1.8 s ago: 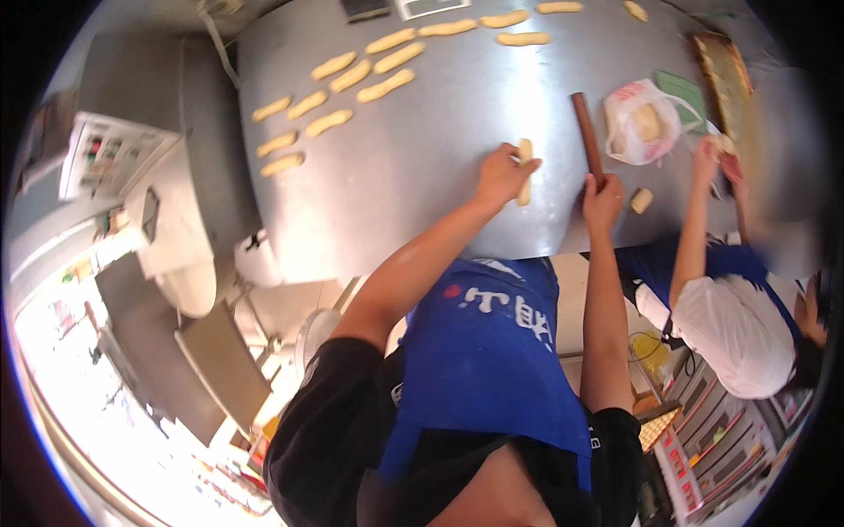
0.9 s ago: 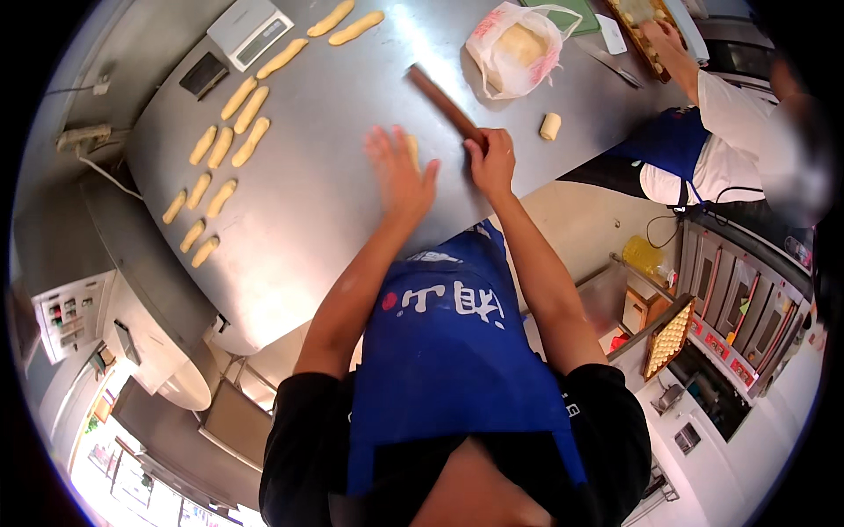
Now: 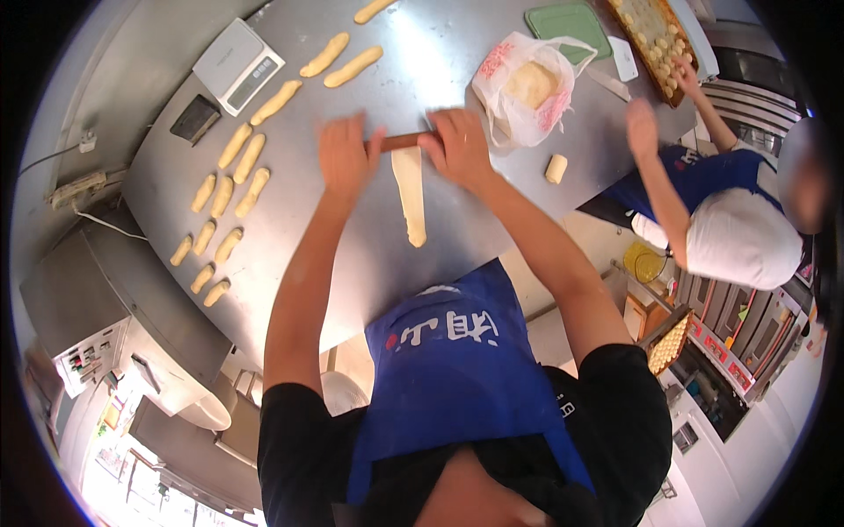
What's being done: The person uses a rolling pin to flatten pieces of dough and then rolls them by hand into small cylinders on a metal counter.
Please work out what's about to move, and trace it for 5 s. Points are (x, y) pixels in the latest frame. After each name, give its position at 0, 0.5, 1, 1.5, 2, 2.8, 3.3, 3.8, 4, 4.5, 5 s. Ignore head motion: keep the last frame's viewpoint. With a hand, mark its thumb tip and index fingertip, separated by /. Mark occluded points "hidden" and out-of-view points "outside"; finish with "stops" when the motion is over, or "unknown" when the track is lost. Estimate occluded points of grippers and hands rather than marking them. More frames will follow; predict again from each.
brown wooden rolling pin: (402, 141) (415, 205) (418, 258) (472, 176) (472, 113) stops
pale yellow dough piece: (410, 188) (410, 188) (410, 188) (410, 188) (412, 207) (416, 207) (403, 172) (404, 173) (406, 172) (408, 180) (412, 185)
left hand: (379, 134)/(364, 113) (389, 215)/(381, 204) (398, 239)/(375, 212) (364, 249)/(347, 232) (393, 146)/(390, 139) (385, 214)/(387, 194) (407, 247)/(407, 226) (395, 201)/(389, 185) (380, 132)/(370, 113) (396, 157)/(394, 138) (405, 173)/(395, 152)
right hand: (424, 138)/(430, 118) (439, 225)/(448, 193) (434, 242)/(446, 205) (481, 205)/(494, 196) (414, 140)/(416, 134) (449, 193)/(437, 190) (437, 239)/(430, 222) (441, 197)/(434, 177) (413, 126)/(404, 107) (414, 144)/(402, 130) (422, 168)/(411, 156)

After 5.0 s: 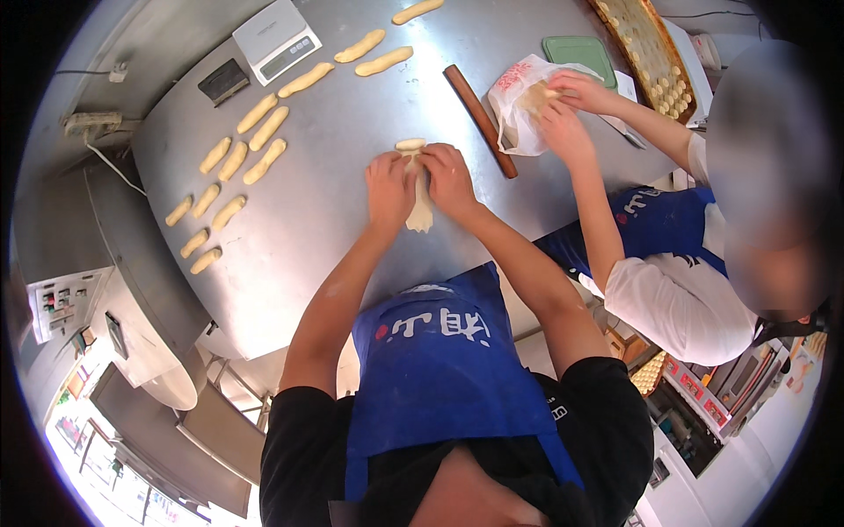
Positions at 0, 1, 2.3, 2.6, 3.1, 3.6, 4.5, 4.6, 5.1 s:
brown wooden rolling pin: (481, 120) (481, 120) (481, 120) (481, 120) (477, 121) (471, 153) (457, 157) (457, 159) (451, 153)
pale yellow dough piece: (417, 182) (417, 208) (417, 245) (585, 169) (594, 134) stops
pale yellow dough piece: (228, 212) (228, 212) (228, 212) (228, 212) (229, 211) (284, 207) (380, 192) stops
left hand: (411, 171)/(405, 151) (408, 204)/(402, 197) (383, 227)/(380, 218) (361, 233)/(364, 231) (246, 200)/(224, 198) (286, 189)/(297, 189) (388, 206)/(355, 181) (395, 213)/(360, 185) (412, 199)/(385, 165)
right hand: (428, 168)/(420, 155) (434, 209)/(433, 208) (411, 250)/(414, 214) (568, 160)/(584, 161) (483, 153)/(503, 137) (469, 178)/(480, 153) (456, 187)/(468, 166) (456, 191)/(469, 169) (444, 183)/(466, 168)

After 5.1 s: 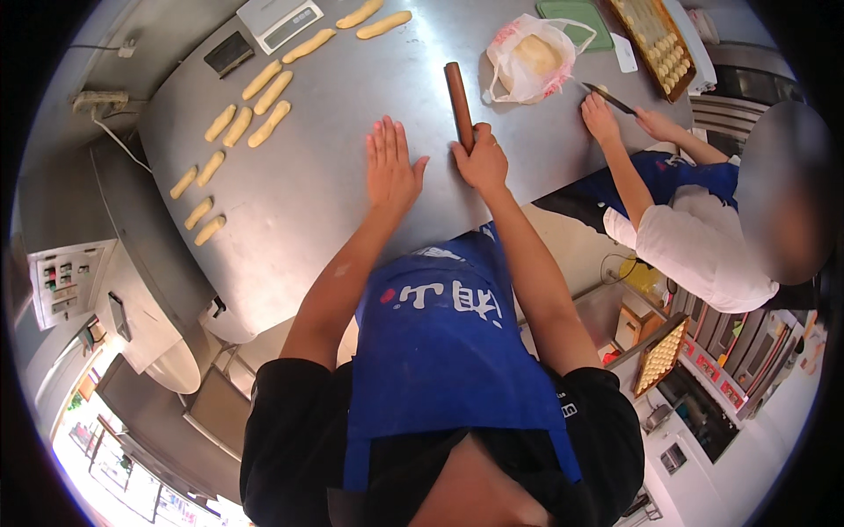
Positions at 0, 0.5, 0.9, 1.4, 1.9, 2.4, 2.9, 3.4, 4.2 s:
brown wooden rolling pin: (462, 115) (399, 174) (387, 98) (388, 76) (396, 126) (396, 162) (413, 236) (482, 85) (482, 85)
pale yellow dough piece: (393, 150) (394, 146) (394, 146) (394, 146) (394, 146) (394, 146) (394, 146) (398, 154) (399, 174)
left hand: (424, 160)/(396, 126) (385, 199)/(371, 170) (378, 69)/(349, 41) (379, 61)/(348, 34) (378, 155)/(368, 137) (374, 123)/(350, 100) (390, 257)/(388, 229) (390, 110)/(380, 94) (384, 141)/(387, 121)
right hand: (455, 146)/(477, 132) (416, 182)/(427, 153) (404, 69)/(422, 48) (411, 63)/(431, 39) (420, 156)/(429, 126) (410, 129)/(428, 98) (439, 238)/(427, 221) (416, 112)/(417, 102) (431, 137)/(423, 135)

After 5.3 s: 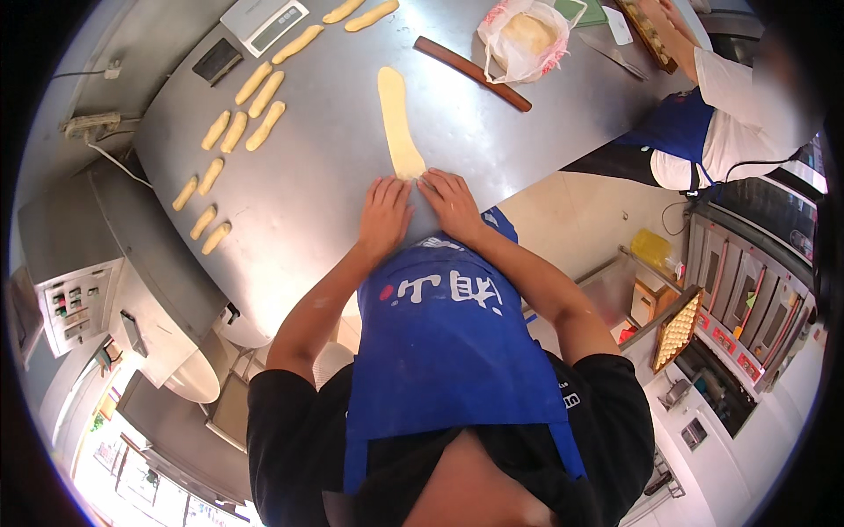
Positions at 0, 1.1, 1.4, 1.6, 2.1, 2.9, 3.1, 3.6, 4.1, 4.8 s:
brown wooden rolling pin: (473, 72) (473, 72) (473, 72) (473, 72) (473, 72) (473, 72) (473, 72) (473, 72) (470, 59) (455, 84)
pale yellow dough piece: (398, 125) (401, 133) (406, 140) (405, 138) (408, 141) (412, 177) (405, 180) (568, 88) (599, 59) (599, 59)
pale yellow dough piece: (265, 125) (265, 125) (265, 125) (265, 125) (265, 125) (265, 125) (265, 125) (267, 125) (302, 110) (356, 124)
left hand: (412, 210)/(410, 181) (391, 101)/(385, 81) (400, 121)/(396, 105) (392, 106)/(389, 97) (389, 118)/(385, 117) (406, 196)/(403, 193) (373, 183)/(370, 183) (271, 129)/(254, 126) (307, 90)/(306, 105) (446, 139)/(405, 104)
right hand: (431, 202)/(421, 181) (409, 101)/(399, 86) (411, 124)/(402, 109) (420, 113)/(412, 97) (420, 123)/(416, 114) (427, 182)/(427, 169) (405, 179)/(396, 150) (551, 85)/(560, 86) (480, 89)/(498, 70) (467, 112)/(478, 101)

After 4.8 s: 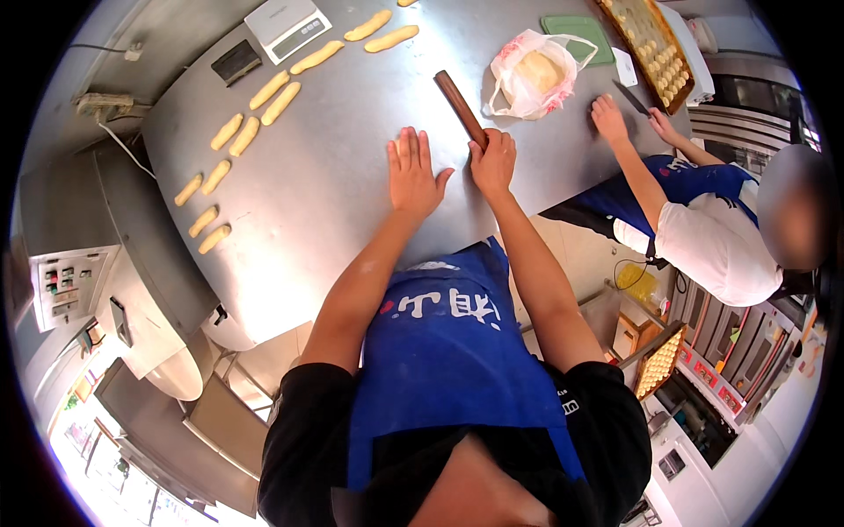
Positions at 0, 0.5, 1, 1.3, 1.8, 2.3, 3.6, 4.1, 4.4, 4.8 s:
brown wooden rolling pin: (466, 116) (410, 182) (391, 105) (387, 103) (407, 156) (420, 244) (508, 107) stops
pale yellow dough piece: (367, 144) (400, 160) (400, 160) (400, 160) (400, 160) (400, 160) (418, 198) (404, 127) (404, 146) (405, 152)
left hand: (450, 167)/(415, 130) (392, 200)/(372, 170) (368, 87)/(347, 67) (369, 124)/(361, 102) (368, 108)/(352, 100) (402, 256)/(389, 230) (399, 168)/(402, 155) (399, 177)/(405, 164) (414, 224)/(409, 196) (403, 201)/(403, 185)
right hand: (472, 143)/(484, 133) (424, 182)/(428, 151) (408, 83)/(414, 61) (412, 116)/(416, 99) (417, 105)/(428, 89) (448, 243)/(447, 223) (444, 165)/(440, 158) (440, 171)/(432, 163) (435, 216)/(425, 196) (433, 198)/(426, 183)

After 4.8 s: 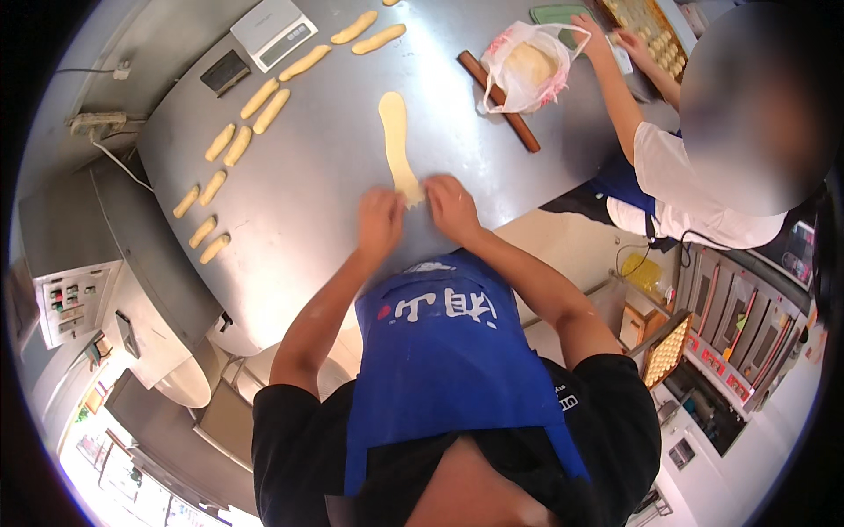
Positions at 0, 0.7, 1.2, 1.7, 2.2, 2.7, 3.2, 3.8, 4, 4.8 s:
brown wooden rolling pin: (500, 100) (500, 100) (500, 100) (500, 100) (500, 100) (500, 100) (500, 100) (500, 100) (500, 100) (487, 87)
pale yellow dough piece: (398, 150) (403, 154) (406, 158) (407, 165) (403, 173) (406, 184) (410, 195) (418, 224) (551, 134) hidden
pale yellow dough piece: (215, 248) (215, 248) (215, 248) (215, 248) (215, 248) (215, 248) (215, 248) (215, 248) (215, 248) (234, 238)
left hand: (399, 199)/(398, 183) (389, 119)/(389, 103) (388, 120)/(385, 110) (388, 138)/(387, 133) (396, 164)/(390, 166) (396, 189)/(392, 189) (404, 207)/(399, 206) (352, 226)/(350, 227) (326, 232)/(325, 233) (248, 223)/(243, 220)
right hand: (429, 195)/(421, 180) (410, 118)/(405, 105) (415, 131)/(407, 115) (418, 147)/(414, 139) (415, 172)/(416, 167) (419, 182)/(419, 179) (421, 206)/(421, 202) (424, 233)/(417, 202) (535, 140)/(545, 124) (506, 118)/(518, 103)

